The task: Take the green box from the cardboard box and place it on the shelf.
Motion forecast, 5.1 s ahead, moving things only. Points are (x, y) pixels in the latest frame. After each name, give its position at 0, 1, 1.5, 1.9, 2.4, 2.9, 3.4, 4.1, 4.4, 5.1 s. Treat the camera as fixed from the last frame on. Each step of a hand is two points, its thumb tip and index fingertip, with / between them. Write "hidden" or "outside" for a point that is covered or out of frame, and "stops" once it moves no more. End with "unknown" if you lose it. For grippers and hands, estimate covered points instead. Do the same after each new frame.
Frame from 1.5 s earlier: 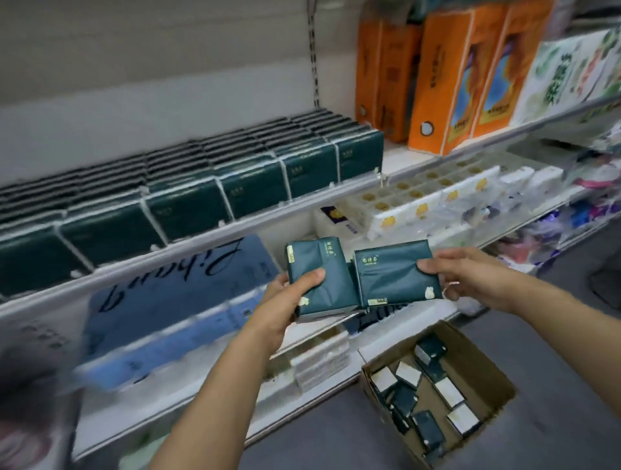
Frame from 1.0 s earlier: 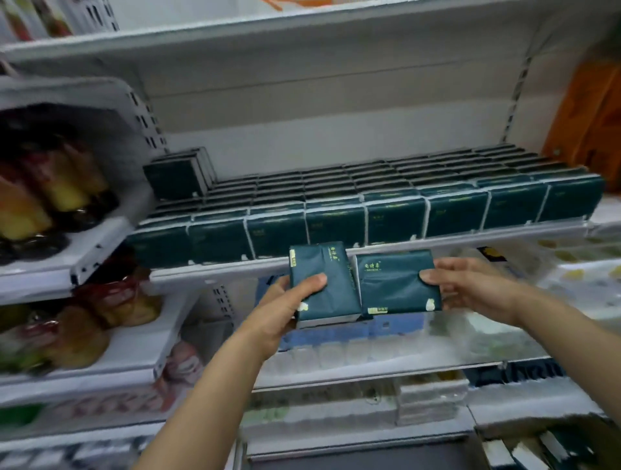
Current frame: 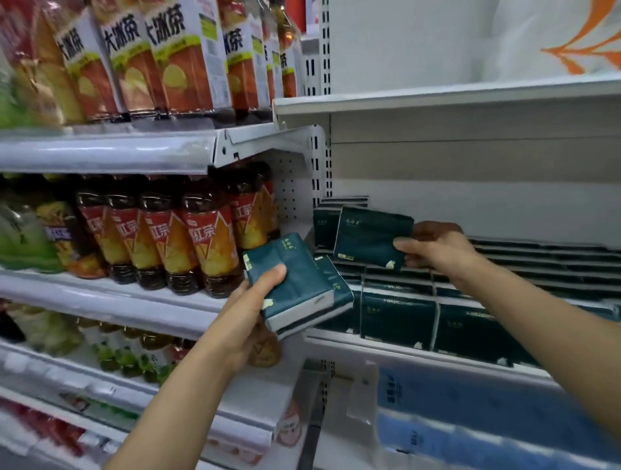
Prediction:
dark green tissue pack: (374, 237) (336, 236) stops
dark green tissue pack: (288, 281) (291, 269) (299, 270) (320, 264) (425, 221) (405, 214) (394, 218) stops
dark green tissue pack: (328, 294) (331, 278) (338, 276) (349, 272) (361, 269) (379, 261) (383, 261) (437, 259) (450, 223) (471, 212)
left hand: (285, 271)/(289, 272) (290, 259)/(292, 264) (301, 266)/(294, 252) (329, 261)/(307, 242) (351, 253)/(331, 253) (366, 249)/(350, 251) (370, 249)/(352, 248) (423, 236)/(411, 240) (422, 218)/(422, 236) (427, 226)/(401, 214)
right hand: (394, 242)/(404, 236) (352, 237)/(364, 232) (360, 217)/(362, 231) (331, 263)/(340, 270) (437, 207)/(446, 217) (419, 215)/(426, 198) (408, 213)/(414, 200) (429, 229)/(426, 249) (459, 234)/(445, 232) (483, 220)/(491, 219)

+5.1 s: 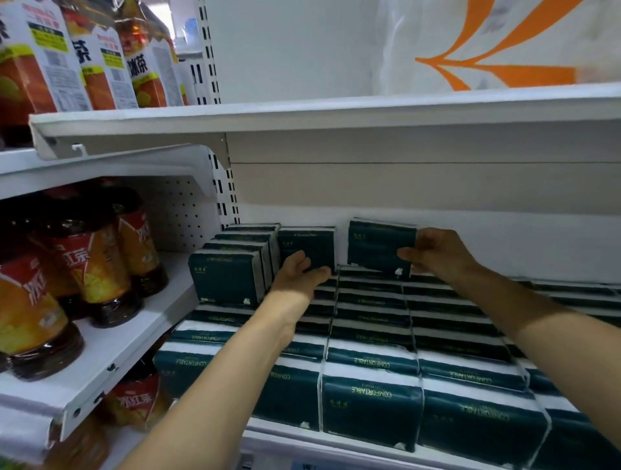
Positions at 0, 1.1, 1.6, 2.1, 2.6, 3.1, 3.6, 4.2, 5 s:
dark green tissue pack: (381, 247) (365, 254) (365, 254) (365, 254) hidden hidden hidden hidden hidden
left hand: (327, 267)/(306, 250) (319, 249)/(308, 227) (286, 310)/(291, 292) outside outside outside outside outside outside
right hand: (398, 255)/(407, 253) (389, 246)/(415, 235) (388, 288)/(393, 276) outside outside unknown

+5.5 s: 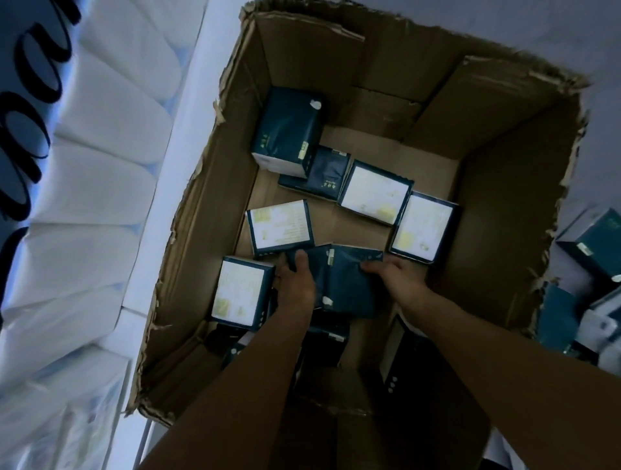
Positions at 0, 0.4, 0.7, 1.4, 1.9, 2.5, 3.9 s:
dark green tissue pack: (310, 271) (308, 260) (290, 246) (203, 265) hidden hidden hidden
dark green tissue pack: (351, 280) (334, 286) (320, 276) (269, 304) hidden hidden hidden
dark green tissue pack: (327, 340) (327, 340) (314, 340) (409, 309) hidden hidden hidden
left hand: (298, 246)/(283, 254) (347, 274)/(311, 263) (330, 266)/(286, 242) (277, 286)/(207, 257) unknown
right hand: (357, 264)/(363, 264) (358, 270)/(346, 272) (320, 346)/(334, 307) (428, 315)/(423, 317) unknown

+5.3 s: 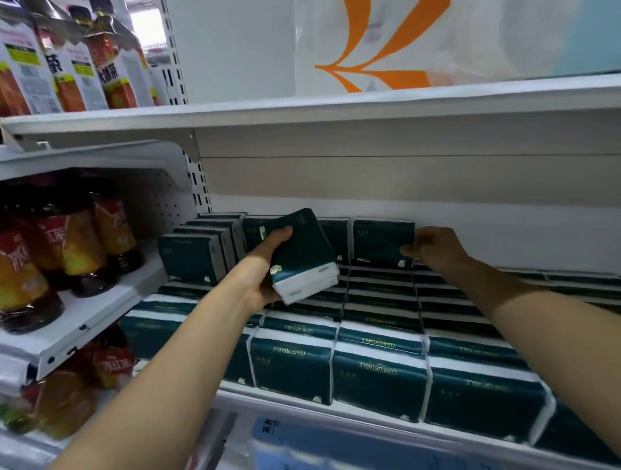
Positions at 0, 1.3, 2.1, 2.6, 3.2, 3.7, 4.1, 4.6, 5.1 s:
dark green tissue pack: (310, 286) hidden (348, 251) (357, 256) (376, 250) (488, 263) (555, 250) (520, 251) (520, 251)
dark green tissue pack: (299, 249) (311, 248) (462, 232) (441, 247) stops
left hand: (297, 232)/(303, 246) (310, 226)/(309, 238) (343, 241)/(343, 244) (350, 244)/(350, 247) (367, 239)/(365, 244) (441, 231)/(449, 249) (449, 230)/(430, 250) stops
right hand: (399, 253)/(407, 247) (316, 246)/(323, 248) (473, 235)/(484, 214) (446, 244)/(447, 225) (439, 231)/(446, 206) (485, 240)/(480, 245) (562, 246)/(571, 240) (534, 258)/(536, 247) (531, 259)/(541, 252)

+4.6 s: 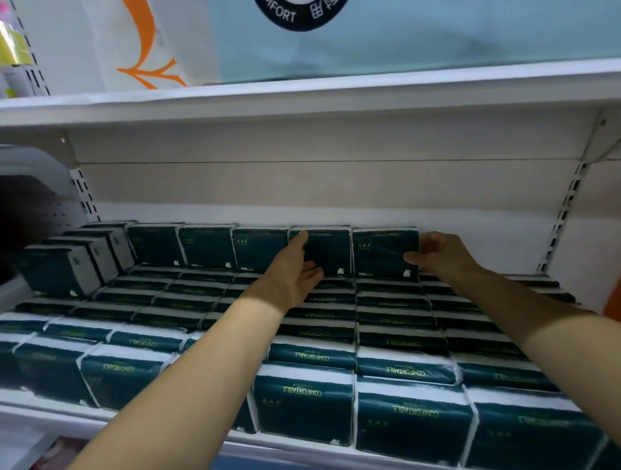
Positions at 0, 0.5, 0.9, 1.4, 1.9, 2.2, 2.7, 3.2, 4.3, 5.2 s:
left hand: (311, 232)/(306, 250) (314, 234)/(307, 252) (309, 237)/(311, 255) (338, 338)/(370, 349) outside outside outside outside outside outside
right hand: (402, 259)/(410, 248) (401, 260)/(413, 253) (421, 247)/(429, 239) (485, 372)/(472, 365) outside unknown

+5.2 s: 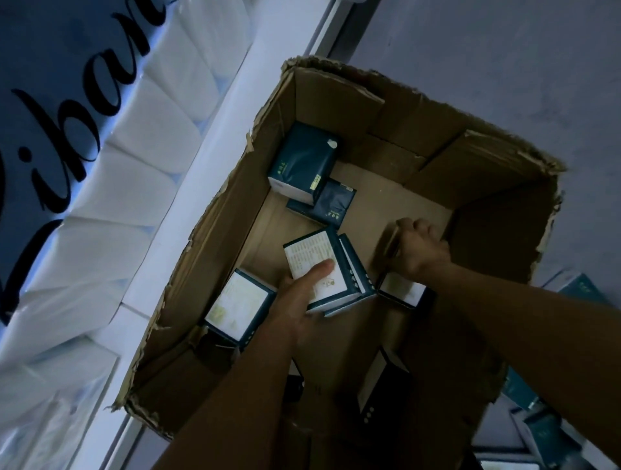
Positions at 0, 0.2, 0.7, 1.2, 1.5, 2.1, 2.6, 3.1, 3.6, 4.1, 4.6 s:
green pack with white back: (318, 268) (310, 276) (284, 302) (211, 381) hidden hidden hidden hidden hidden hidden hidden
green pack with white back: (353, 280) (344, 288) (329, 319) outside hidden hidden hidden hidden hidden hidden hidden
green pack with white back: (404, 287) (402, 286) (393, 279) hidden hidden hidden hidden hidden hidden hidden hidden
left hand: (338, 265)/(320, 264) (326, 277)/(316, 272) (313, 300)/(289, 286) (239, 435)/(226, 350) unknown
right hand: (378, 266)/(398, 227) (389, 289)/(409, 237) (377, 275)/(405, 257) (551, 441)/(497, 326) unknown

